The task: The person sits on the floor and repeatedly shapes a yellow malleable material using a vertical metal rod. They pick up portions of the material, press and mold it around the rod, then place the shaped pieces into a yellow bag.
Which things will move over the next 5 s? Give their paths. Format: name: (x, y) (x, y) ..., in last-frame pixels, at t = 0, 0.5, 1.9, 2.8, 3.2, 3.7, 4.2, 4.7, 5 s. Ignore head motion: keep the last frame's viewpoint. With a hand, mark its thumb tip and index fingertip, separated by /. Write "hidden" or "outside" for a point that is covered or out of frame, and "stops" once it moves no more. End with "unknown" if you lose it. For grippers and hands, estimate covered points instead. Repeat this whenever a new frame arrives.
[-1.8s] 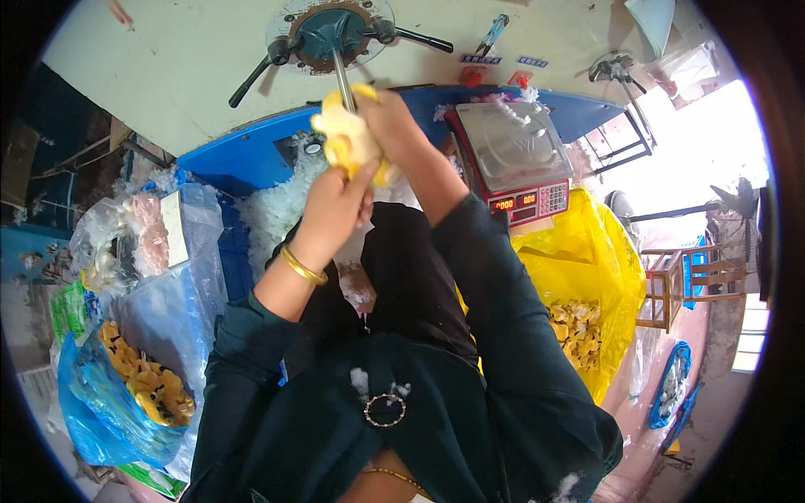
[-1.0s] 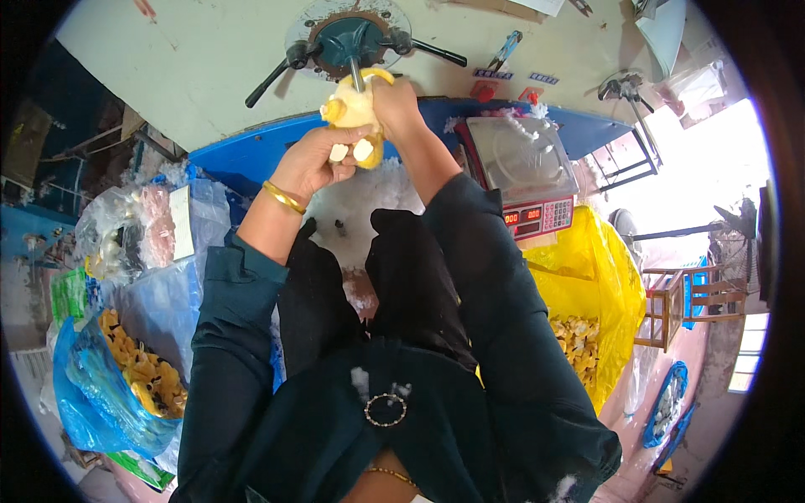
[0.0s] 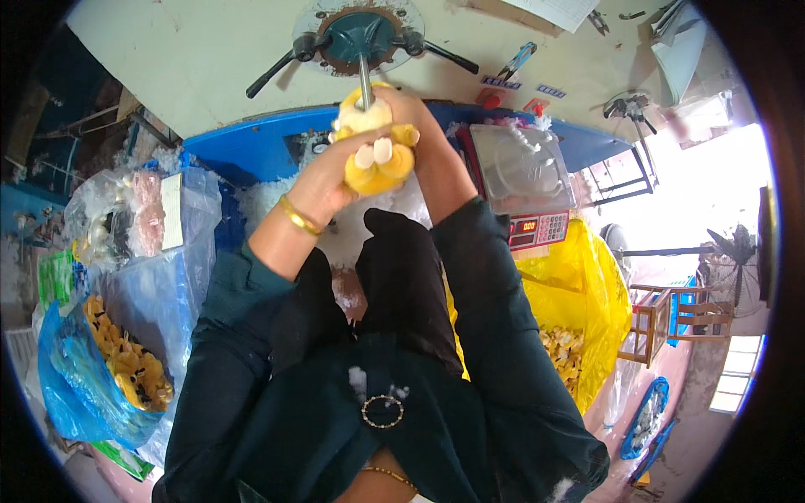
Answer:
yellow plush toy: hidden hidden hidden (149, 286) (292, 278) (368, 252) (407, 174) (393, 153) (394, 164)
left hand: (379, 127)/(396, 128) (379, 142)/(392, 140) (154, 362)/(138, 380) (154, 287)/(150, 282) (287, 272)/(282, 269) (362, 267)/(365, 250) (374, 164)/(381, 152) (407, 144)/(383, 151) (402, 108)/(386, 113)
right hand: (365, 98)/(356, 105) (372, 99)/(364, 109) (548, 258)/(556, 250) (436, 243)/(437, 230) (291, 281)/(291, 263) (393, 238)/(396, 226) (433, 173)/(443, 168) (390, 178)/(410, 168) (393, 165)/(405, 184)

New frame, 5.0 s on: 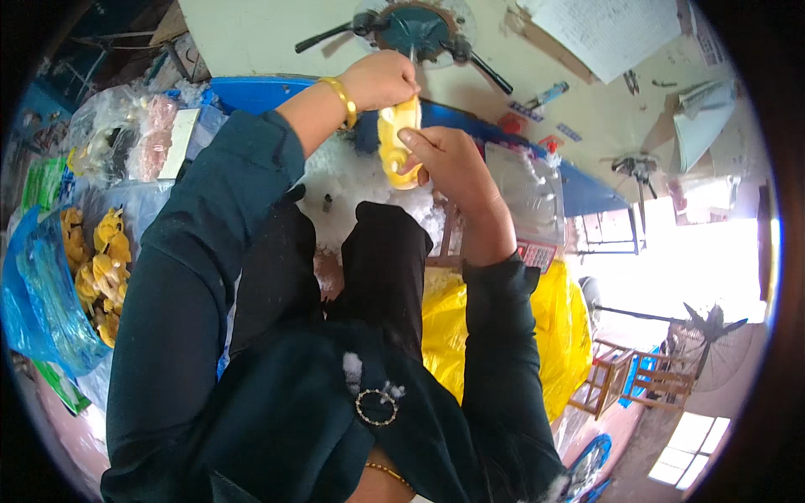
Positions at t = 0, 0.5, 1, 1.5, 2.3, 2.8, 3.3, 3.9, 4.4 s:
yellow plush toy: (400, 141) (401, 171) (401, 140) (406, 129) (390, 151) (399, 136) (397, 111) (398, 121) (395, 113)
left hand: (419, 94)/(403, 95) (416, 133)/(399, 133) (419, 133)/(386, 138) (416, 156)/(385, 143) (369, 192)/(361, 167) (410, 145)/(398, 167) (379, 146)/(375, 143) (412, 150)/(413, 140) (396, 122)/(398, 119)
right hand: (401, 137)/(407, 160) (394, 157)/(414, 165) (426, 156)/(442, 151) (435, 91)/(424, 110) (387, 157)/(401, 150) (419, 110)/(402, 111) (400, 91)/(392, 83) (412, 88)/(406, 88) (421, 85)/(410, 83)

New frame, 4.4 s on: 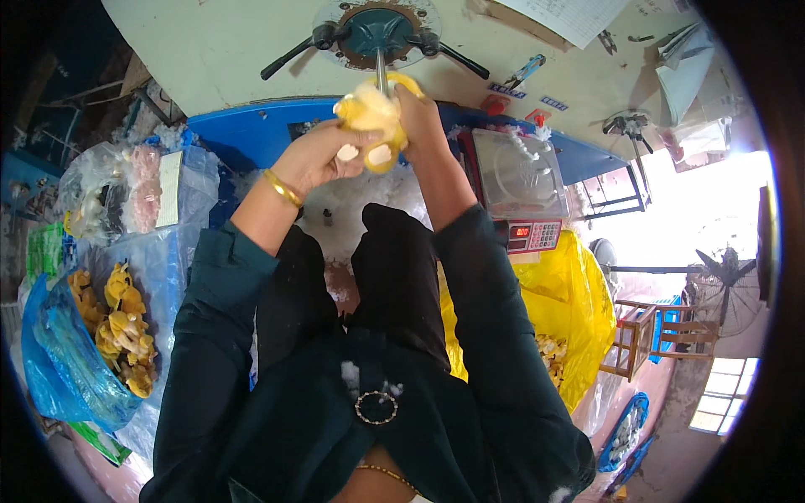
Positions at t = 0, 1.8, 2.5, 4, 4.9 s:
yellow plush toy: (375, 123) (375, 169) (422, 202) hidden hidden
yellow plush toy: hidden hidden hidden (120, 298) (129, 269)
left hand: (377, 134)/(379, 129) (390, 157)/(396, 169) (343, 203)/(343, 192) (209, 271)/(202, 268) (116, 263)/(115, 262)
right hand: (396, 88)/(385, 89) (396, 114)/(376, 120) (449, 167)/(441, 171) (545, 264)/(557, 253) (450, 231)/(448, 221)

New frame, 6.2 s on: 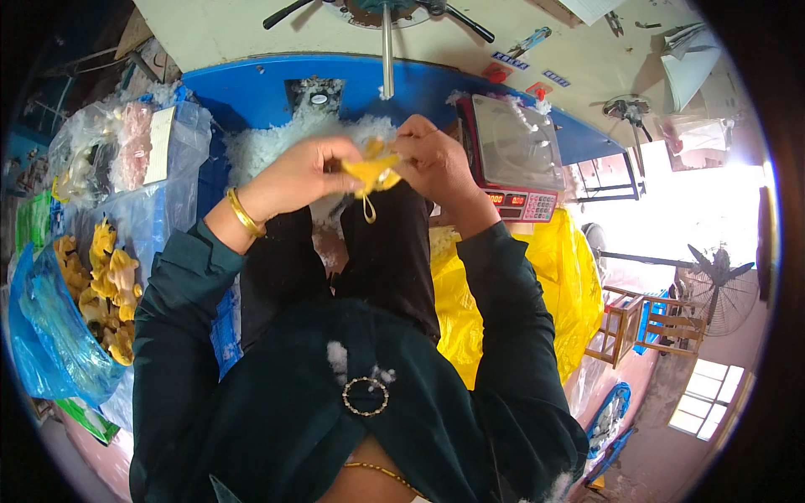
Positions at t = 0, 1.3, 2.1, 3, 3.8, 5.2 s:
yellow plush toy: (371, 170) (395, 107) (386, 120) (385, 122) (403, 123) (390, 96)
left hand: (356, 183)/(358, 171) (361, 77)/(369, 73) (365, 121)/(365, 109) (394, 63)/(377, 71) (398, 92)/(375, 95) (404, 82)/(381, 99)
right hand: (399, 160)/(398, 155) (403, 118)/(416, 118) (406, 122)/(414, 115) (380, 124)/(393, 131) (400, 125)/(410, 120) (375, 106)/(396, 113)

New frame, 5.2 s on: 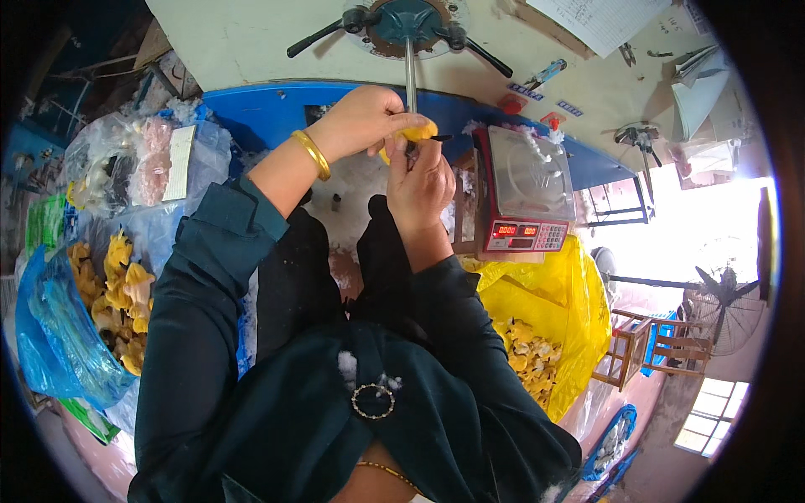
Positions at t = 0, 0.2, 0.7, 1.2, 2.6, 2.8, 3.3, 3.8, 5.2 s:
yellow plush toy: (410, 136) (400, 142) (408, 130) (394, 157) (397, 113) (398, 98) (395, 103) (394, 120) (404, 120)
left hand: (424, 121)/(401, 136) (418, 126)/(386, 145) (411, 160)/(392, 137) (383, 190)/(373, 168) (412, 150)/(406, 149) (431, 129)/(427, 129) (403, 105)/(404, 106) (386, 122)/(389, 122) (410, 100)/(426, 115)
right hand: (396, 144)/(416, 151) (425, 129)/(421, 140) (435, 81)/(426, 99) (424, 149)/(417, 151) (412, 87)/(404, 81) (413, 73)/(406, 71) (415, 71)/(403, 74) (426, 92)/(414, 89) (402, 85)/(385, 88)

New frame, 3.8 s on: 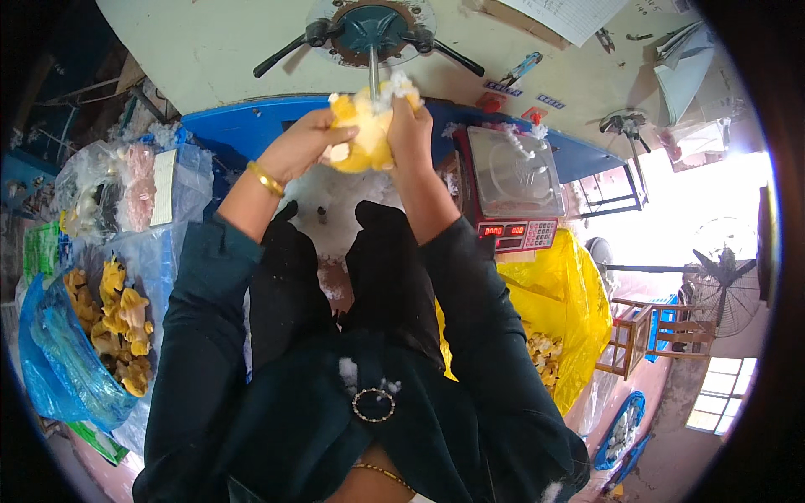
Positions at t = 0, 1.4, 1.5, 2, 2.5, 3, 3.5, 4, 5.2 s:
yellow plush toy: (366, 131) (375, 131) (377, 143) (372, 183) hidden hidden hidden hidden hidden
yellow plush toy: hidden hidden hidden hidden (118, 265) (140, 214) (313, 218) (368, 214) (377, 151)
left hand: (356, 134)/(360, 133) (379, 110)/(397, 123) (378, 127)/(398, 134) (373, 173)/(394, 182) (128, 255)/(117, 260) (134, 230)/(135, 225) (263, 225)/(270, 216) (359, 231)/(359, 217) (389, 95)/(374, 104)
right hand: (397, 99)/(384, 97) (370, 95)/(353, 100) (375, 101)/(359, 105) (384, 164)/(384, 151) (552, 288)/(557, 280) (363, 229)/(355, 219) (321, 223)/(316, 215) (389, 206)/(392, 195) (378, 159)/(392, 161)

